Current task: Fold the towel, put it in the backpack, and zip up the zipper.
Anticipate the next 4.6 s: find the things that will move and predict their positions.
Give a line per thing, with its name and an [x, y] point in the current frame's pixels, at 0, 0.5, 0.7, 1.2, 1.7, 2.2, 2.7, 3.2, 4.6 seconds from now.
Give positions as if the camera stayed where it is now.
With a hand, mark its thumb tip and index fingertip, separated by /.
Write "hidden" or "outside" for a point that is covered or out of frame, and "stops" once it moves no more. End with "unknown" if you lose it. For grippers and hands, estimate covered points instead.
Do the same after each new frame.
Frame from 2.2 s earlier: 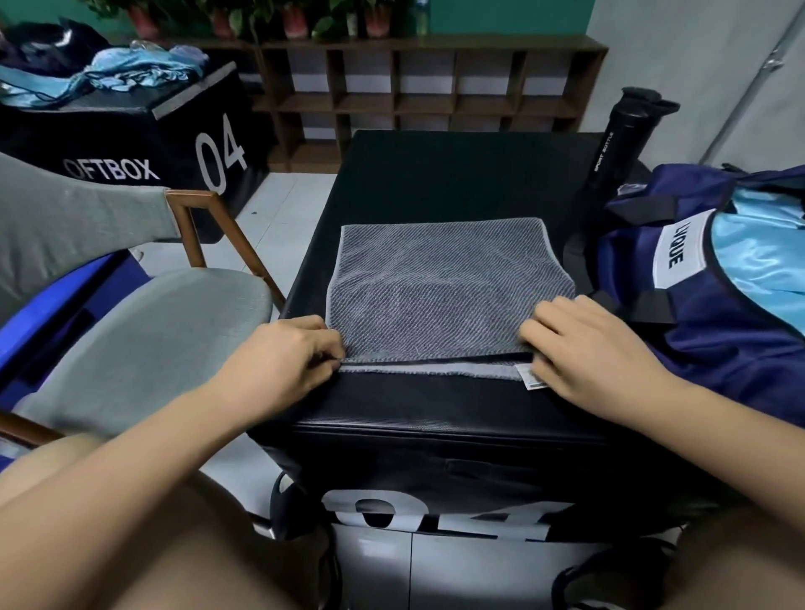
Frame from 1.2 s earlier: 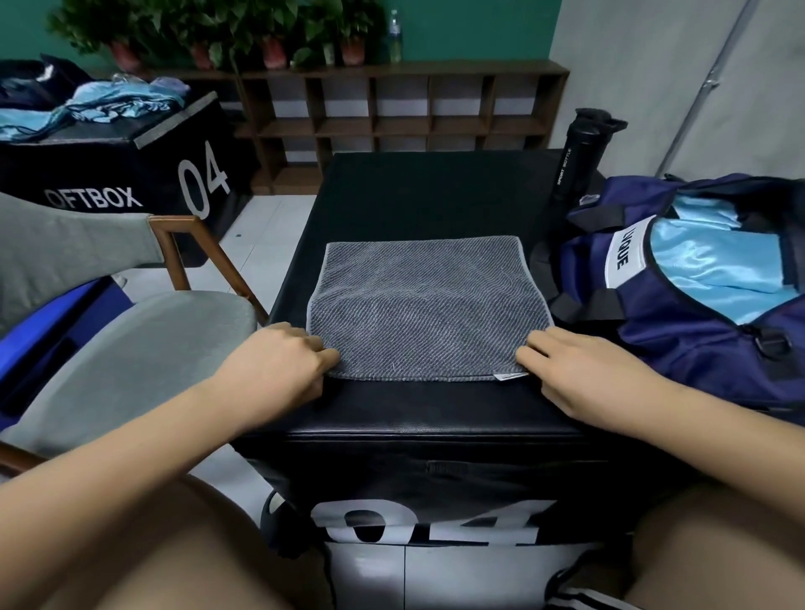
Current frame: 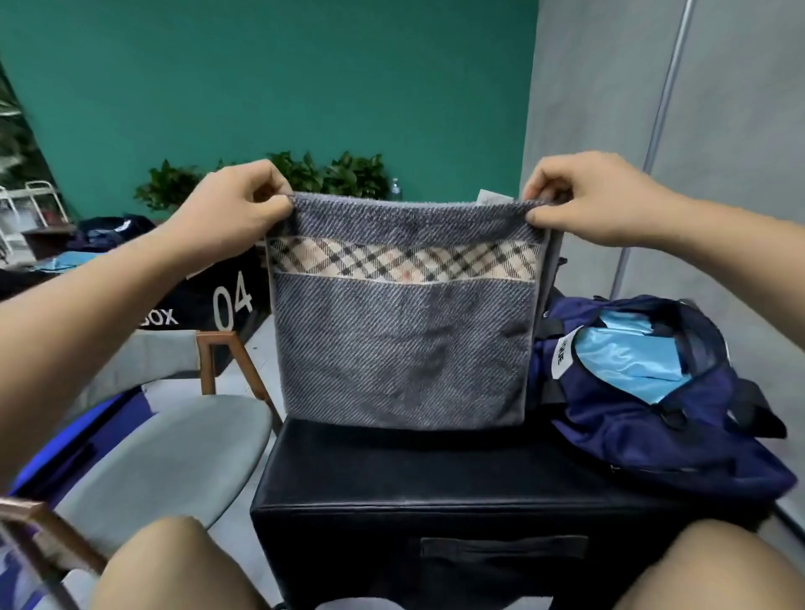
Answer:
gray towel with plaid band: [406, 314] [410, 287] [408, 277] [404, 408] [402, 422] [401, 426] [403, 425] [396, 404] [394, 386]
left hand: [285, 200]/[284, 205] [305, 198]/[303, 201] [304, 226]/[301, 226] [289, 462]/[288, 459] [282, 478]/[276, 473] [284, 477]/[278, 469] [292, 415]/[280, 418] [317, 356]/[313, 353] [340, 453]/[338, 446]
right hand: [534, 215]/[530, 207] [512, 203]/[510, 197] [512, 230]/[509, 224] [491, 452]/[487, 446] [508, 495]/[500, 487] [494, 506]/[492, 503] [441, 524]/[445, 524] [399, 450]/[398, 442] [504, 445]/[493, 433]

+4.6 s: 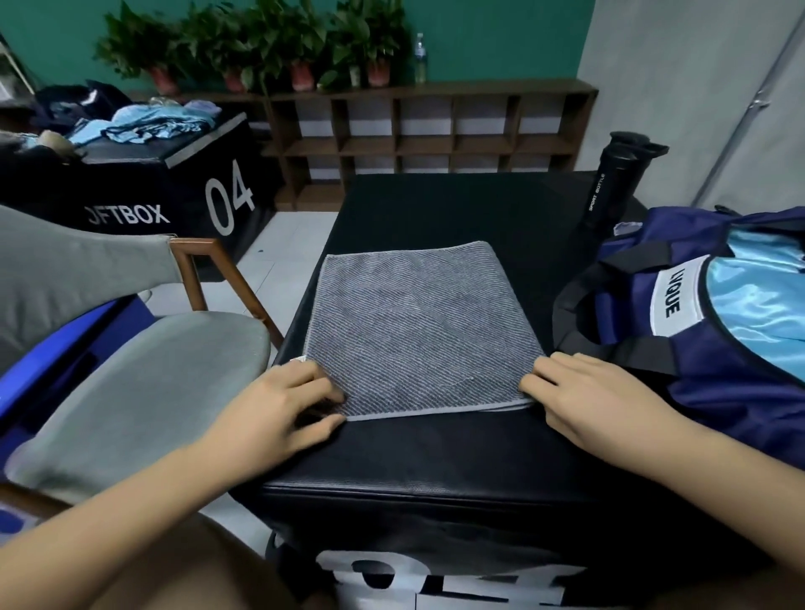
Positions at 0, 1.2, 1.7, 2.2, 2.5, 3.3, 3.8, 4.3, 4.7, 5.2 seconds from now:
gray towel with plaid band: [415, 330] [428, 376] [444, 350] [438, 349] [436, 349] [435, 352] [426, 346] [426, 340] [467, 360] [475, 353]
left hand: [341, 419]/[338, 406] [309, 324]/[313, 321] [360, 279]/[360, 284] [368, 291]/[364, 279] [434, 337]/[436, 308] [353, 328]/[322, 331] [340, 327]/[327, 321] [399, 277]/[387, 274] [512, 316]/[496, 307] [519, 310]/[515, 326]
right hand: [561, 414]/[549, 401] [545, 345]/[541, 337] [553, 309]/[556, 302] [510, 313]/[514, 287] [440, 346]/[454, 309] [504, 354]/[531, 317] [507, 355]/[528, 320] [528, 357]/[528, 324] [533, 358]/[530, 327] [550, 338]/[546, 315]

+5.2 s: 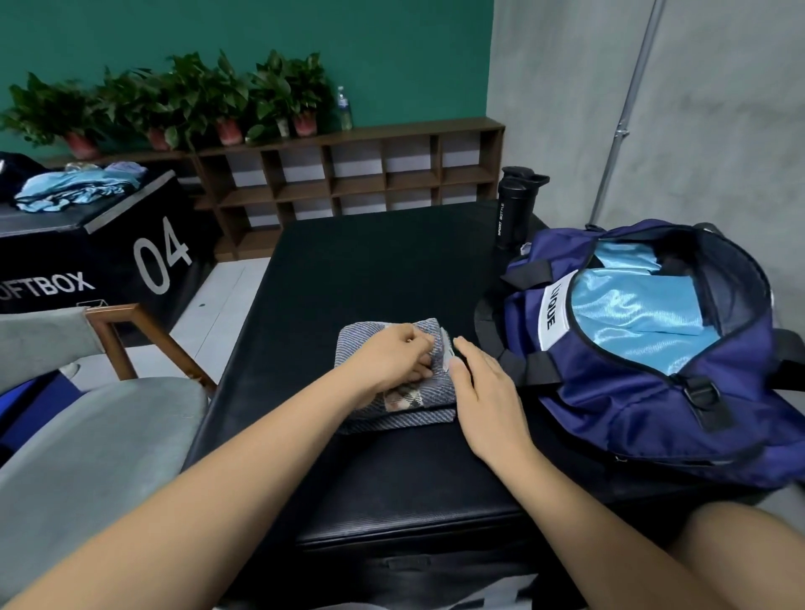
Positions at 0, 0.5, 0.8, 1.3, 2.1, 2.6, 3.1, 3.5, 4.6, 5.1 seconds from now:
gray towel with plaid band: [398, 384] [389, 373] [392, 366] [425, 280] [647, 309] [648, 322] [624, 322] [620, 330] [626, 278] [525, 280]
navy blue duffel bag: [648, 352] [648, 352] [648, 352] [648, 352] [648, 352] [648, 352] [664, 375] [678, 370] [688, 338] [541, 328]
left hand: [431, 337]/[431, 352] [364, 369]/[338, 357] [371, 366]/[372, 362] [410, 247]/[423, 241] [617, 268]/[607, 282] [607, 308]/[607, 296] [554, 267]/[547, 252] [592, 264]/[589, 250] [574, 276]/[574, 266] [391, 208]/[399, 209]
right hand: [460, 359]/[458, 338] [419, 402]/[420, 386] [417, 396]/[416, 384] [462, 246]/[490, 164] [638, 263]/[629, 258] [609, 276]/[597, 240] [608, 303]/[588, 267] [590, 308]/[574, 281] [726, 281]/[743, 282] [487, 232]/[502, 242]

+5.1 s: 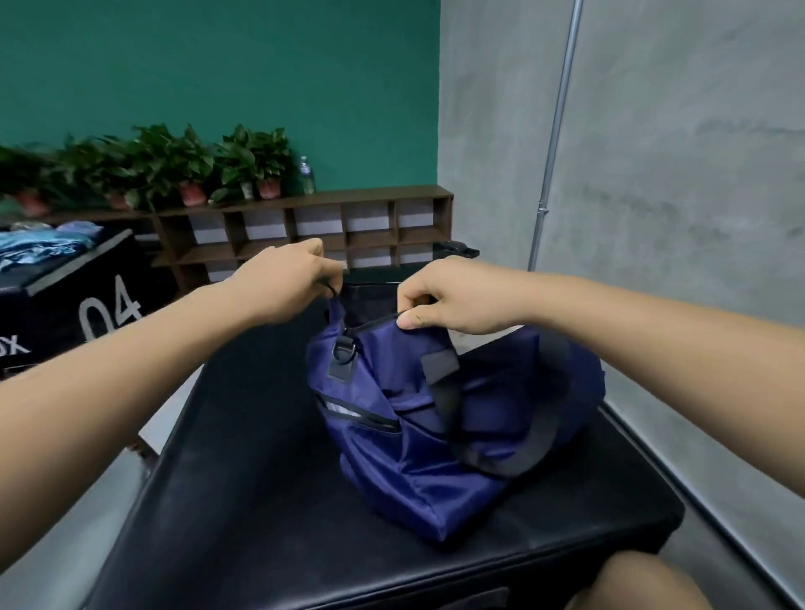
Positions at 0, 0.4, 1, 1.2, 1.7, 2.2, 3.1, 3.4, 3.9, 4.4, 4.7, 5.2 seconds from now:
gray towel with plaid band: [445, 353] [383, 356] [295, 359] stops
navy blue duffel bag: [447, 402] [331, 416] [338, 458] [338, 458] [338, 458] [338, 458] [304, 482] [297, 479] [302, 433] [311, 413] [326, 432] [335, 420]
black shaker bottle: [453, 253] [453, 253] [453, 253] [453, 253] [453, 253] [458, 269] [495, 317] [503, 337] [480, 345] [475, 344] [472, 343] [468, 342]
left hand: [328, 293]/[334, 293] [222, 289]/[231, 290] [314, 287]/[324, 287] [375, 285]/[378, 283] [419, 295]/[419, 295] [423, 303]/[425, 302] [437, 366]/[452, 379] [438, 374]/[447, 382] [435, 315]/[445, 320] [462, 294]/[473, 305] [457, 326]/[474, 332] [373, 282]/[382, 277]
right hand: [402, 320]/[416, 327] [233, 324]/[250, 331] [390, 265]/[394, 270] [448, 269]/[453, 275] [451, 295]/[482, 285] [440, 284]/[464, 274] [473, 344]/[490, 320] [480, 372]/[494, 343] [467, 392]/[467, 343] [459, 390]/[442, 359] [453, 392]/[444, 368] [475, 300]/[467, 296]

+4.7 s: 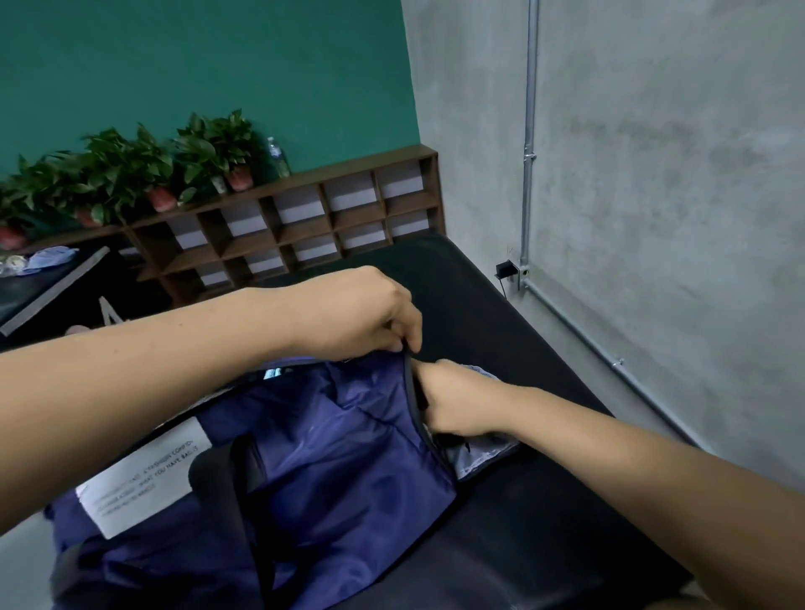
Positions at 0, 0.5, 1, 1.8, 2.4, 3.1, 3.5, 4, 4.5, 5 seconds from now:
navy blue duffel bag: [270, 478] [251, 486] [251, 486] [255, 500] [246, 502] [231, 508] [236, 490] [246, 468] [270, 431] [312, 406]
black shaker bottle: [414, 365] [412, 361] hidden hidden hidden hidden hidden [410, 382] [436, 395] [423, 454]
left hand: [396, 341]/[419, 345] [265, 306]/[275, 297] [81, 377]/[82, 376] [57, 511]/[33, 511] outside outside outside [33, 463]/[3, 458] [111, 360]/[92, 352] [238, 282]/[222, 273]
right hand: [411, 417]/[397, 388] [417, 303]/[403, 300] [264, 357]/[271, 351] [34, 478]/[30, 473] outside [61, 441]/[65, 445] [174, 376]/[177, 383] [338, 300]/[339, 303] [362, 269]/[368, 274] [336, 296]/[348, 302]

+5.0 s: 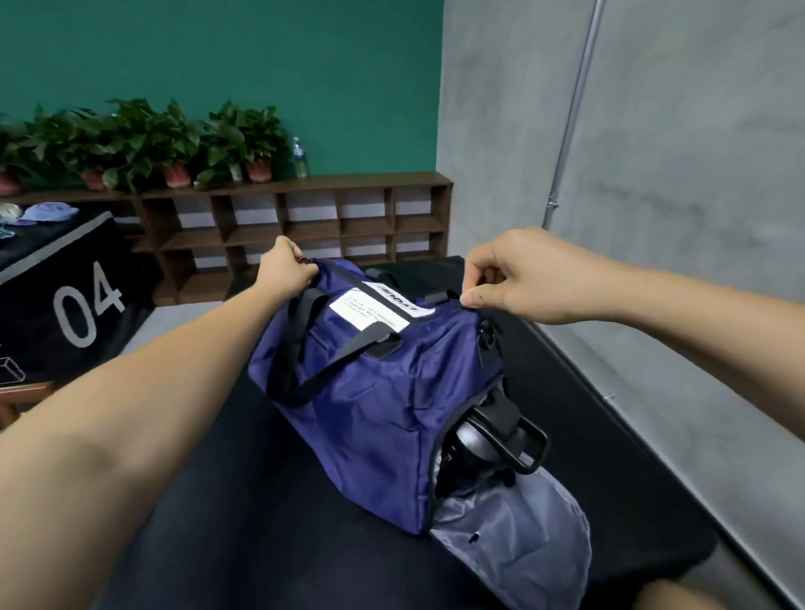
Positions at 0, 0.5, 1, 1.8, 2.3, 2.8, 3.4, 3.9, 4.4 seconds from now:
navy blue duffel bag: [384, 390] [395, 393] [414, 393] [417, 395] [414, 402] [415, 408] [404, 395] [409, 390] [406, 397]
black shaker bottle: [484, 443] [467, 452] [485, 447] [465, 428] hidden hidden hidden hidden hidden
left hand: [311, 271]/[297, 260] [358, 272]/[354, 259] [471, 421]/[459, 403] [442, 413]/[449, 405] [452, 445]/[456, 429] [458, 451]/[460, 428] [509, 552]/[467, 509] [465, 430]/[448, 445] [419, 436]/[431, 421]
right hand: [461, 296]/[472, 302] [468, 320]/[470, 324] [515, 448]/[535, 438] [457, 444]/[480, 423] [458, 458]/[466, 446] [538, 483]/[543, 494] [508, 436]/[509, 440] [516, 469]/[515, 467] [484, 466]/[488, 484]

